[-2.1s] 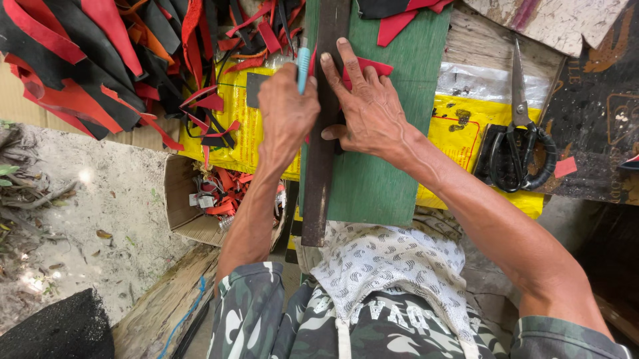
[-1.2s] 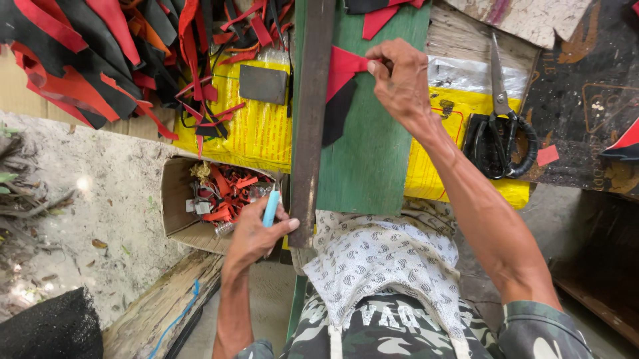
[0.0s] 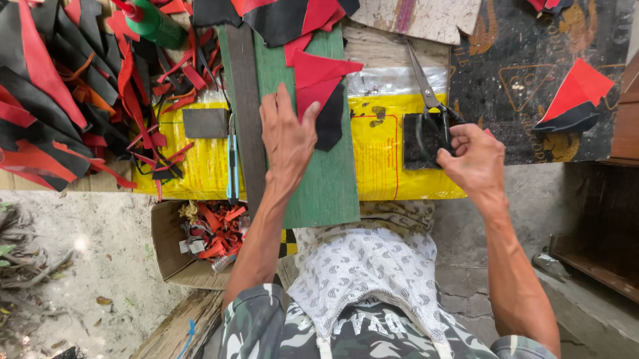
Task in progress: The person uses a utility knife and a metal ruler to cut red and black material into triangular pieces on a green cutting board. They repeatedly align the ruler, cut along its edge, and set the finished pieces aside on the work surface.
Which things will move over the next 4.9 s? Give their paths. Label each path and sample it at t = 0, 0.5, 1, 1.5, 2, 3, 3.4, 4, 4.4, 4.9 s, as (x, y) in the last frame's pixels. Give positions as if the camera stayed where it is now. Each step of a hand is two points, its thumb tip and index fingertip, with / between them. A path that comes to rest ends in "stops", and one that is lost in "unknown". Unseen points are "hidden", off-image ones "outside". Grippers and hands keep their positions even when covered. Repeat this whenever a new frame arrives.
red and black triangular patchwork piece: (323, 95) (326, 103) (356, 147) (362, 154) (352, 127) (559, 113) (563, 102) (573, 107) stops
black-handled scissors: (435, 108) (408, 178) (390, 182) (392, 184) (425, 112) (415, 108) stops
red and black patchwork piece with black band: hidden hidden hidden hidden hidden outside outside outside (337, 77) (340, 83)
left hand: (315, 106)/(285, 85) (319, 104)/(312, 89) (347, 147)/(342, 131) (356, 156)/(351, 142) (342, 134)/(341, 118) (358, 137)/(357, 118) (341, 136)/(341, 120) (279, 33)/(267, 42) (327, 156)/(324, 157) (332, 120)/(321, 114)
right hand: (438, 151)/(450, 131) (379, 209)/(395, 217) (364, 205)/(375, 190) (376, 197)/(377, 204) (413, 140)/(439, 122) (570, 123)/(593, 110) (563, 125)/(573, 115) (412, 100)/(416, 80) (379, 107)/(381, 85) (358, 101)/(362, 83)

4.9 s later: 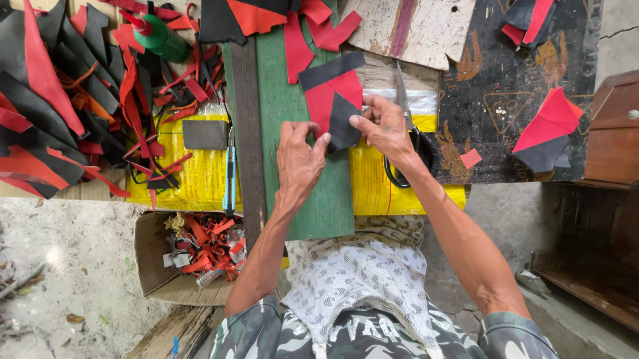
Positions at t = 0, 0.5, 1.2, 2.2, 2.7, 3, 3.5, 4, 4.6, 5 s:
red and black patchwork piece with black band: (334, 102) (355, 112) (433, 26) (430, 28) (440, 23) (414, 51) (434, 32) (421, 38) (421, 34) (421, 33)
left hand: (327, 136)/(317, 130) (299, 166)/(294, 158) (294, 159)/(291, 155) (293, 160)/(291, 156) (294, 159)/(291, 155) (294, 159)/(291, 155) (294, 159)/(291, 154) (294, 158)/(291, 154) (294, 157)/(292, 154) (250, 168)/(244, 163)
right hand: (351, 119)/(355, 103) (374, 137)/(382, 114) (448, 47)/(463, 32) (439, 54)/(458, 38) (433, 71)/(428, 68) (439, 50)/(443, 39) (448, 28)/(452, 24) (442, 45)/(450, 30) (438, 50)/(449, 41) (439, 50)/(452, 41)

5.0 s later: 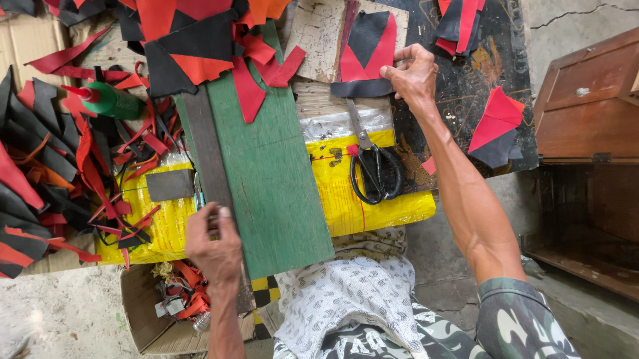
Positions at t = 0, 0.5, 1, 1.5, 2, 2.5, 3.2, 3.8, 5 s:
light blue utility knife: (199, 196) (199, 196) (199, 196) (199, 196) (201, 200) (185, 255) (192, 299) (205, 290) (136, 339)
red and black patchwork piece with black band: (366, 55) (369, 46) (364, 52) (360, 52) (361, 51) (360, 52) (360, 50) (360, 50) (272, 154)
left hand: (222, 210)/(215, 206) (210, 215)/(198, 208) (209, 213)/(199, 206) (207, 213)/(192, 206) (205, 212)/(193, 208) (184, 235)/(179, 230) (219, 271)/(213, 283) (227, 263)/(218, 271) (230, 271)/(226, 282)
right hand: (385, 68)/(396, 59) (391, 60)/(399, 55) (382, 69)/(392, 60) (375, 70)/(388, 62) (375, 70)/(388, 62) (376, 69)/(388, 61) (385, 60)/(389, 58) (379, 68)/(389, 59) (297, 168)/(303, 138)

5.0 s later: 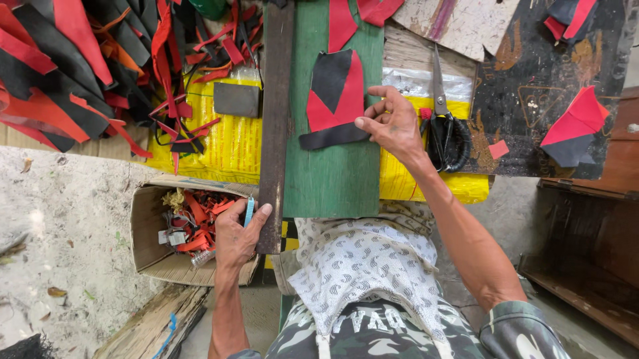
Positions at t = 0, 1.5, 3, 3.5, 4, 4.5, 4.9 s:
light blue utility knife: (249, 212) (236, 210) (235, 209) (228, 197) (402, 17) (333, 22) (208, 43)
long dark metal ruler: (275, 128) (257, 130) (258, 129) (274, 130) stops
red and black patchwork piece with black band: (335, 100) (454, 15) (452, 16) outside (448, 15) (378, 12) outside
worn cardboard template with maroon stripe: (449, 20) (449, 20) (449, 20) (449, 20) (449, 20) (435, 9) (422, 36)
left hand: (268, 205)/(260, 216) (253, 211)/(249, 214) (252, 213)/(249, 212) (246, 190)/(236, 189) (429, 21)/(419, 5) (360, 23)/outside (246, 29)/(229, 9)
right hand: (359, 121)/(371, 91) (462, 35)/(499, 0) (461, 30)/outside (515, 10)/outside (436, 61)/(438, 40) (453, 47)/(500, 17) (466, 63)/(491, 40)

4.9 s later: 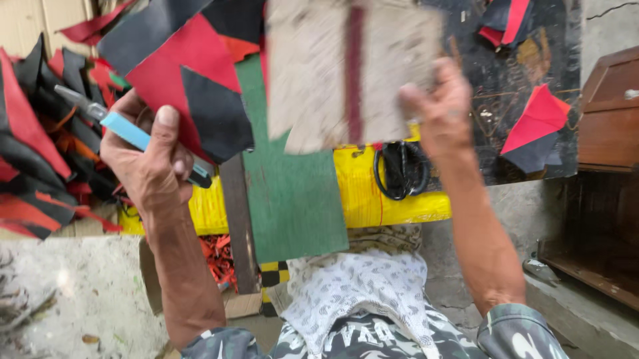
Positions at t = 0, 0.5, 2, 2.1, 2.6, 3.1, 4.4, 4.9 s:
light blue utility knife: (135, 135) (185, 143) (254, 142) (253, 143) (252, 154) (250, 154) (246, 143) (247, 140)
red and black patchwork piece with black band: (185, 70) (257, 111) (289, 137) stops
worn cardboard template with maroon stripe: (354, 72) (294, 131) (277, 139) stops
left hand: (167, 115)/(152, 96) (230, 136)/(206, 123) (276, 148)/(264, 142) (275, 149)/(262, 145) (273, 157)/(264, 158) (274, 157)/(265, 158) (274, 153)/(262, 154) (274, 151)/(262, 151)
right hand: (402, 90)/(423, 64) (335, 130)/(341, 97) (305, 163)/(300, 126) (303, 171)/(297, 125) (305, 186)/(298, 126) (309, 189)/(298, 131) (306, 181)/(306, 139) (307, 180)/(308, 135)

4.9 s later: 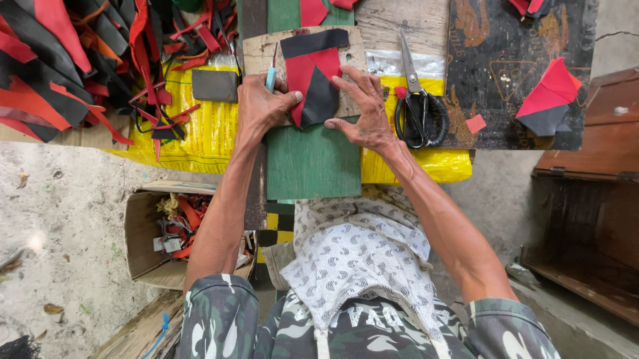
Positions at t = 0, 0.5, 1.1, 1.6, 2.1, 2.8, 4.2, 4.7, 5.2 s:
light blue utility knife: (271, 79) (273, 78) (271, 81) (278, 95) (269, 105) stops
red and black patchwork piece with black band: (313, 78) (315, 78) (314, 78) (317, 92) (314, 97) stops
left hand: (297, 94)/(283, 94) (298, 92)/(287, 91) (296, 95)/(286, 93) (296, 107)/(286, 109) (291, 111)/(284, 109) (299, 116)/(278, 110) (286, 101)/(277, 107) stops
right hand: (326, 127)/(335, 79) (327, 126)/(338, 75) (327, 127)/(338, 77) (335, 115)/(338, 78) (337, 112)/(338, 78) (328, 139)/(333, 83) (334, 102)/(340, 64) (323, 109)/(327, 67) (317, 132)/(319, 65)

